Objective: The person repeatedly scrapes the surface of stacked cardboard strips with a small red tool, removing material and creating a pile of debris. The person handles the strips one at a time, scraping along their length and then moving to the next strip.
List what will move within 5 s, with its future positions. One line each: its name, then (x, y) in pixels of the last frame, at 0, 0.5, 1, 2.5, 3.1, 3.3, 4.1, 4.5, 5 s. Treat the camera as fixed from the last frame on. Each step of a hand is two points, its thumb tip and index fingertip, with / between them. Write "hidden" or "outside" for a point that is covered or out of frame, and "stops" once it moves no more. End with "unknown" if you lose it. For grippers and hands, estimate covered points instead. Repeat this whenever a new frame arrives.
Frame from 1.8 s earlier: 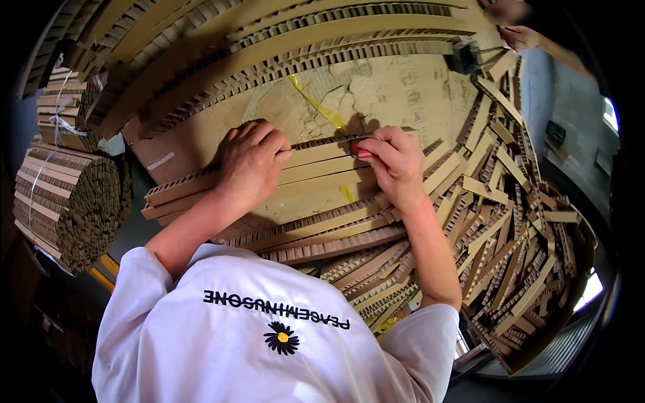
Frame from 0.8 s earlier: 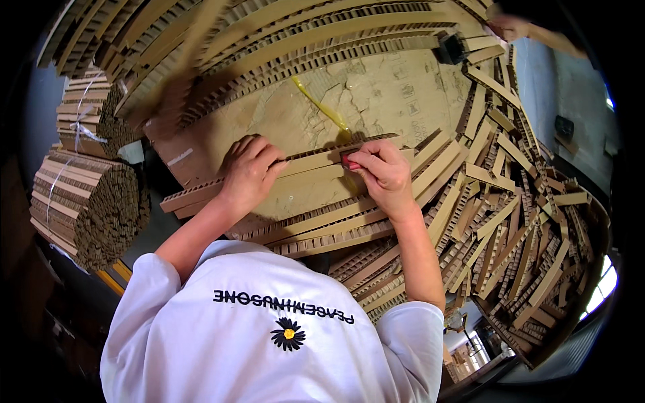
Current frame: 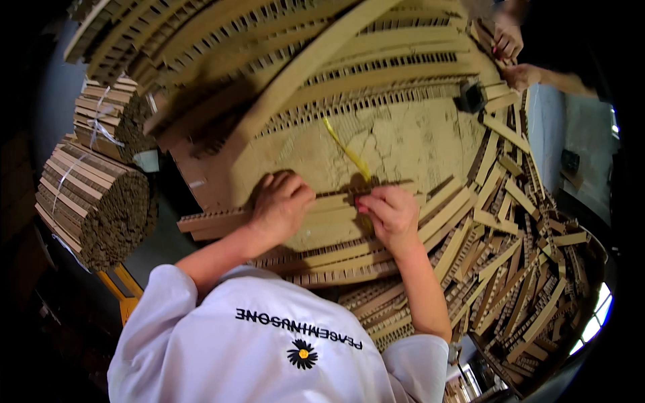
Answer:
small red tool: (361, 204) (361, 203) (363, 205) (374, 211) (374, 213) (376, 214) (376, 215) (469, 224) (387, 309)
honeycomb cardboard strip: (310, 205) (316, 202) (318, 203) (213, 99) stops
honeycomb cardboard strip: (312, 218) (312, 218) (312, 218) (312, 215) (313, 218) (314, 220) (315, 222) (313, 216) (310, 136)
left hand: (309, 205)/(308, 200) (312, 203)/(308, 198) (313, 203)/(309, 199) (294, 227)/(299, 211) (293, 234)/(299, 217) (295, 234)/(298, 217) (291, 235)/(296, 218) (295, 231)/(298, 215) (278, 178)/(265, 156)
right hand: (365, 206)/(365, 202) (364, 208)/(363, 201) (364, 209)/(367, 203) (378, 215)/(377, 209) (384, 218)/(377, 211) (385, 220)/(378, 212) (386, 222)/(378, 212) (469, 237)/(476, 231) (390, 314)/(395, 311)

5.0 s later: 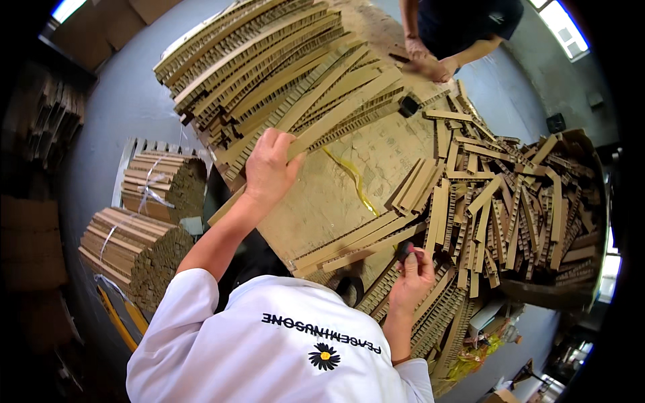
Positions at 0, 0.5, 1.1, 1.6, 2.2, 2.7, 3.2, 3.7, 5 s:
small red tool: (405, 251) (334, 225) (307, 211) (305, 211) (306, 211) (309, 211) (336, 199) (383, 289) (429, 316)
honeycomb cardboard strip: (312, 133) (297, 212) (301, 213) (299, 214) (303, 213) (293, 217) (290, 222) (289, 129) (269, 130)
bunch of three cardboard strips: (358, 243) (358, 243) (358, 243) (358, 243) (358, 243) (358, 243) (358, 243) (358, 243) (310, 202)
left hand: (303, 164)/(295, 148) (286, 222)/(286, 210) (289, 220)/(289, 208) (287, 218)/(289, 209) (290, 222)/(290, 207) (270, 227)/(268, 209) (267, 227)/(269, 213) (235, 176)/(229, 158) (205, 259)/(226, 226)
right hand: (409, 254)/(412, 252) (335, 230)/(336, 223) (310, 211)/(308, 207) (306, 213)/(305, 208) (309, 212)/(307, 207) (309, 214)/(308, 210) (340, 208)/(340, 201) (383, 285)/(386, 282) (430, 320)/(435, 313)

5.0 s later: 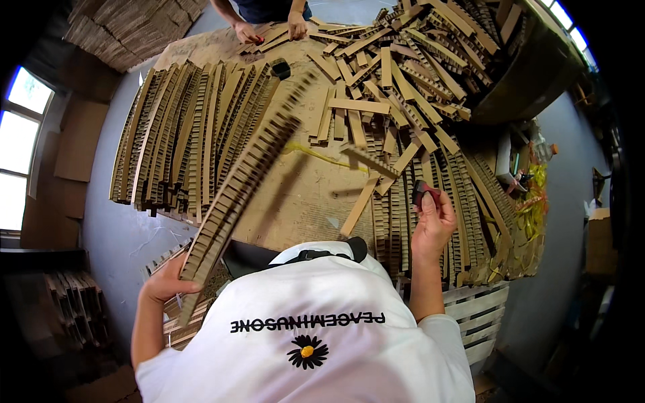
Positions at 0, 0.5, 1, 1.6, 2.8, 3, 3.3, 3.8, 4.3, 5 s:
small red tool: (423, 193) (379, 194) (372, 193) (301, 187) (273, 188) (272, 189) (274, 189) (273, 192) (269, 191) (285, 185)
bunch of three cardboard strips: (242, 186) (290, 166) (278, 182) (283, 202) (279, 208) (280, 208) (283, 210) (281, 205) stops
left hand: (207, 282)/(212, 252) (281, 232)/(260, 209) (286, 253)/(252, 240) (273, 241)/(252, 219) (282, 234)/(257, 217) (282, 234)/(256, 217) (284, 236)/(257, 218) (282, 232)/(275, 219) (285, 225)/(273, 209) (275, 226)/(272, 213)
right hand: (426, 195)/(428, 187) (377, 192)/(379, 190) (370, 194)/(371, 193) (305, 189)/(301, 183) (277, 189)/(272, 187) (276, 190)/(271, 187) (277, 190)/(272, 187) (276, 192)/(273, 188) (272, 188)/(268, 185) (289, 187)/(283, 183)

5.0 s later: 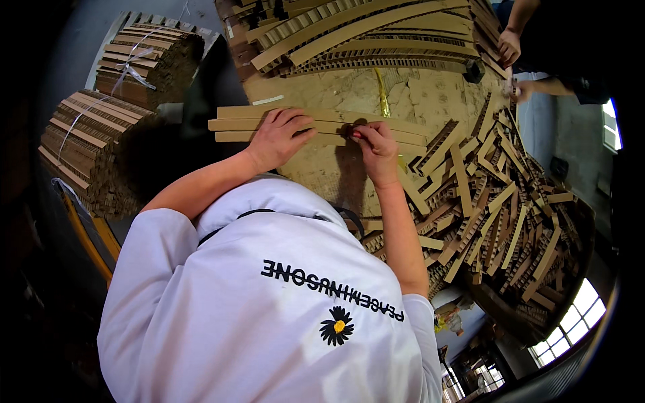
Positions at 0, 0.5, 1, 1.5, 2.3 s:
small red tool: (357, 132) (354, 129) (354, 132) (353, 132) (361, 150)
right hand: (356, 137)/(358, 129) (354, 133)/(356, 129) (354, 134)/(357, 130) (354, 134)/(356, 130) (365, 154)/(362, 146)

